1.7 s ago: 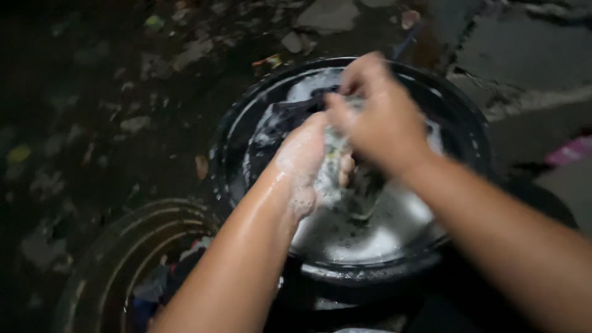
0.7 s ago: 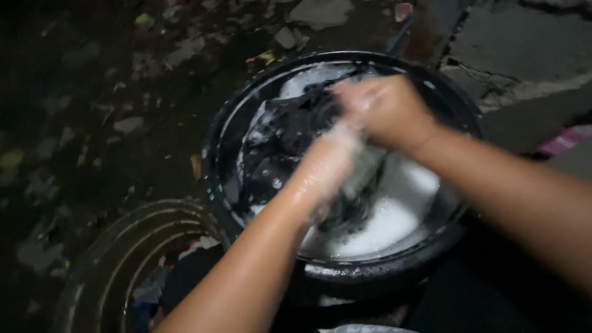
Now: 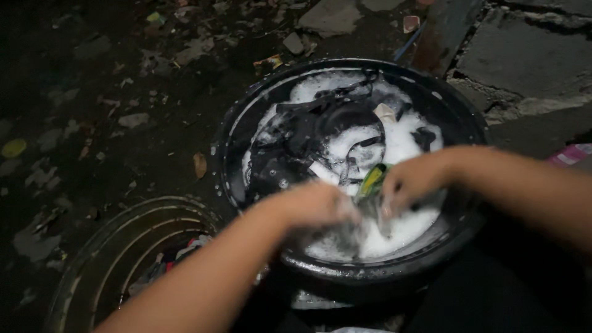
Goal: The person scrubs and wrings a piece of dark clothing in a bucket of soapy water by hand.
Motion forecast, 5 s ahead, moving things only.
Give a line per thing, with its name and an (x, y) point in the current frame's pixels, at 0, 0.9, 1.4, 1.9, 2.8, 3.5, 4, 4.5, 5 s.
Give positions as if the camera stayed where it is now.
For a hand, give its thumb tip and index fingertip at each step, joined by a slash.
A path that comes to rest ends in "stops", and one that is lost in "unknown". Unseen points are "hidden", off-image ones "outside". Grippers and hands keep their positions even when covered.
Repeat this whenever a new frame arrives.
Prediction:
dark gray underwear with green waistband: (368, 203) (362, 166) (368, 162) (363, 180) (341, 124) (368, 169) (388, 135) (358, 151) (334, 107)
left hand: (360, 218)/(346, 219) (360, 111)/(378, 121) (361, 108)/(364, 128) (352, 94)/(369, 107) (308, 88)/(345, 92) (352, 88)/(370, 120) (330, 83)/(357, 97) (336, 79)/(365, 95) (254, 63)/(283, 68)
right hand: (387, 211)/(394, 210) (321, 81)/(331, 98) (403, 40)/(399, 74) (330, 64)/(340, 95) (379, 59)/(342, 94) (372, 38)/(370, 68) (319, 75)/(323, 103) (353, 62)/(359, 85) (385, 46)/(348, 66)

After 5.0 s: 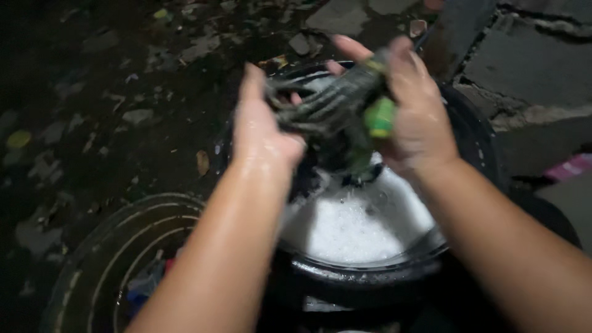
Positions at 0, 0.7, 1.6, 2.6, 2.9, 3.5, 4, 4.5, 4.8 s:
dark gray underwear with green waistband: (338, 113) (355, 150) hidden (326, 122) (354, 173) (341, 159) (366, 180) (385, 171) (361, 196)
left hand: (258, 68)/(287, 72) (334, 75)/(361, 95) (330, 98)/(362, 103) (261, 70)/(300, 75) (334, 97)/(359, 114) (331, 63)/(352, 87) (341, 104)/(364, 109) (371, 182)/(356, 181) (352, 247)/(352, 211)
right hand: (391, 54)/(353, 72) (346, 73)/(350, 75) (304, 100)/(316, 124) (374, 60)/(333, 86) (304, 72)/(313, 77) (372, 69)/(351, 84) (310, 71)/(326, 101) (379, 81)/(384, 103) (378, 219)/(370, 214)

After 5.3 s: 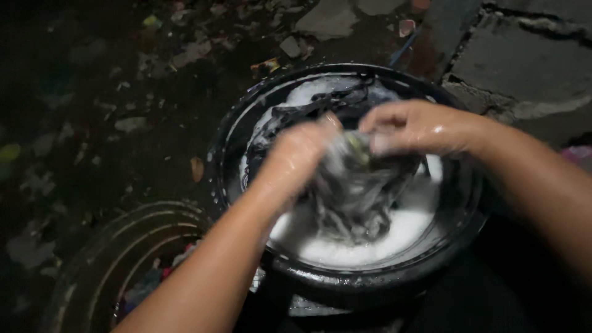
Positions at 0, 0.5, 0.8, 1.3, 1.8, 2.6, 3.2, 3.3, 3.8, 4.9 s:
dark gray underwear with green waistband: (353, 180) (357, 184) (355, 173) (351, 155) (337, 198) (356, 143) (362, 178) (340, 202) (335, 155) (352, 168)
left hand: (331, 124)/(341, 136) (339, 83)/(358, 94) (337, 108)/(346, 114) (337, 84)/(362, 97) (316, 87)/(345, 96) (320, 60)/(334, 95) (341, 104)/(359, 117) (329, 98)/(352, 111) (329, 71)/(352, 75) (360, 101)/(360, 112)
right hand: (369, 147)/(369, 140) (316, 94)/(324, 100) (305, 139)/(313, 138) (344, 83)/(344, 94) (316, 98)/(313, 115) (340, 71)/(340, 85) (323, 70)/(333, 87) (304, 108)/(311, 118) (357, 110)/(351, 115) (368, 110)/(360, 118)

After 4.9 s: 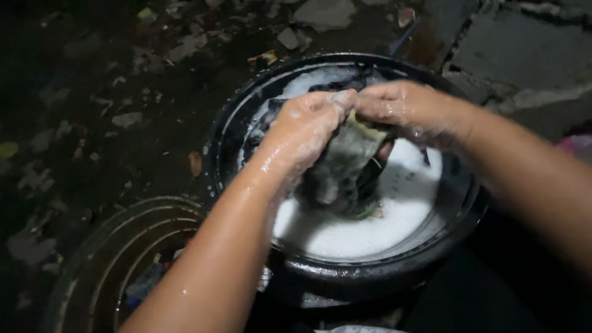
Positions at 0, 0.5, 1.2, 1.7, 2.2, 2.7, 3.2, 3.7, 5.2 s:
dark gray underwear with green waistband: (349, 165) (364, 201) (346, 167) (329, 135) (358, 160) (353, 183) (355, 178) (332, 139) (358, 119)
left hand: (355, 96)/(357, 106) (363, 222)/(350, 175) (331, 106)/(355, 107) (321, 129)/(341, 124) (349, 122)/(346, 134) (340, 129)/(363, 136) (337, 121)/(364, 133) (303, 105)/(335, 103) (318, 94)/(342, 106)
right hand: (364, 104)/(357, 113) (363, 193)/(365, 192) (339, 89)/(331, 86) (304, 146)/(311, 152) (364, 123)/(360, 133) (304, 121)/(317, 143) (330, 108)/(338, 119) (332, 90)/(327, 109) (402, 36)/(374, 75)

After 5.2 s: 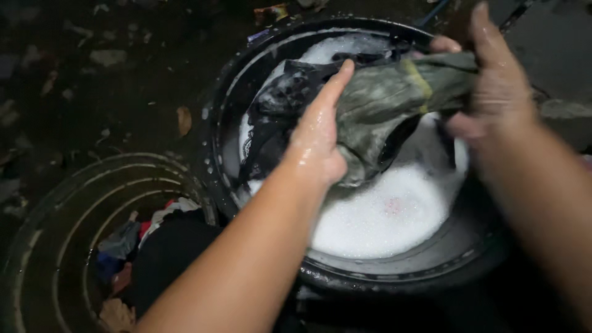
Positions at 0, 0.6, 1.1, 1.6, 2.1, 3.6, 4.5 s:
dark gray underwear with green waistband: (388, 106) (348, 185) (368, 160) (373, 93) (383, 120) (189, 79) hidden
left hand: (345, 72)/(369, 88) (338, 98)/(352, 101) (348, 205)/(340, 153) (394, 144)/(374, 108) (452, 143)/(413, 111) (226, 117)/(220, 100) (354, 111)/(338, 74)
right hand: (464, 10)/(417, 56) (315, 117)/(326, 120) (373, 186)/(370, 178) (413, 51)/(398, 58) (419, 64)/(379, 89) (213, 121)/(231, 43) (376, 239)/(347, 204)

